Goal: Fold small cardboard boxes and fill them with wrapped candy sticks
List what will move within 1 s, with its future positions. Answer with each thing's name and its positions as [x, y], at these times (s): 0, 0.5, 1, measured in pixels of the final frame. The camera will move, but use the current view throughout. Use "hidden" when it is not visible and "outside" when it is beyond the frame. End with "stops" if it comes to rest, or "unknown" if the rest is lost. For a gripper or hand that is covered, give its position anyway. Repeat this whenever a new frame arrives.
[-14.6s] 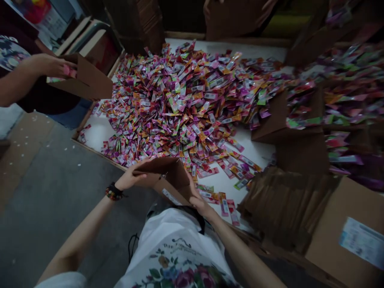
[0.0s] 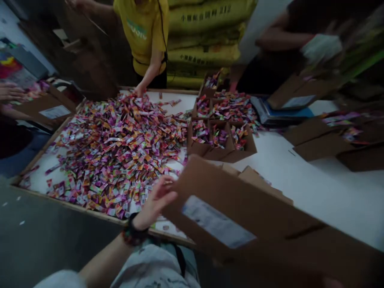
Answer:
small brown cardboard box with white label: [264, 228] [168, 213] [130, 208]

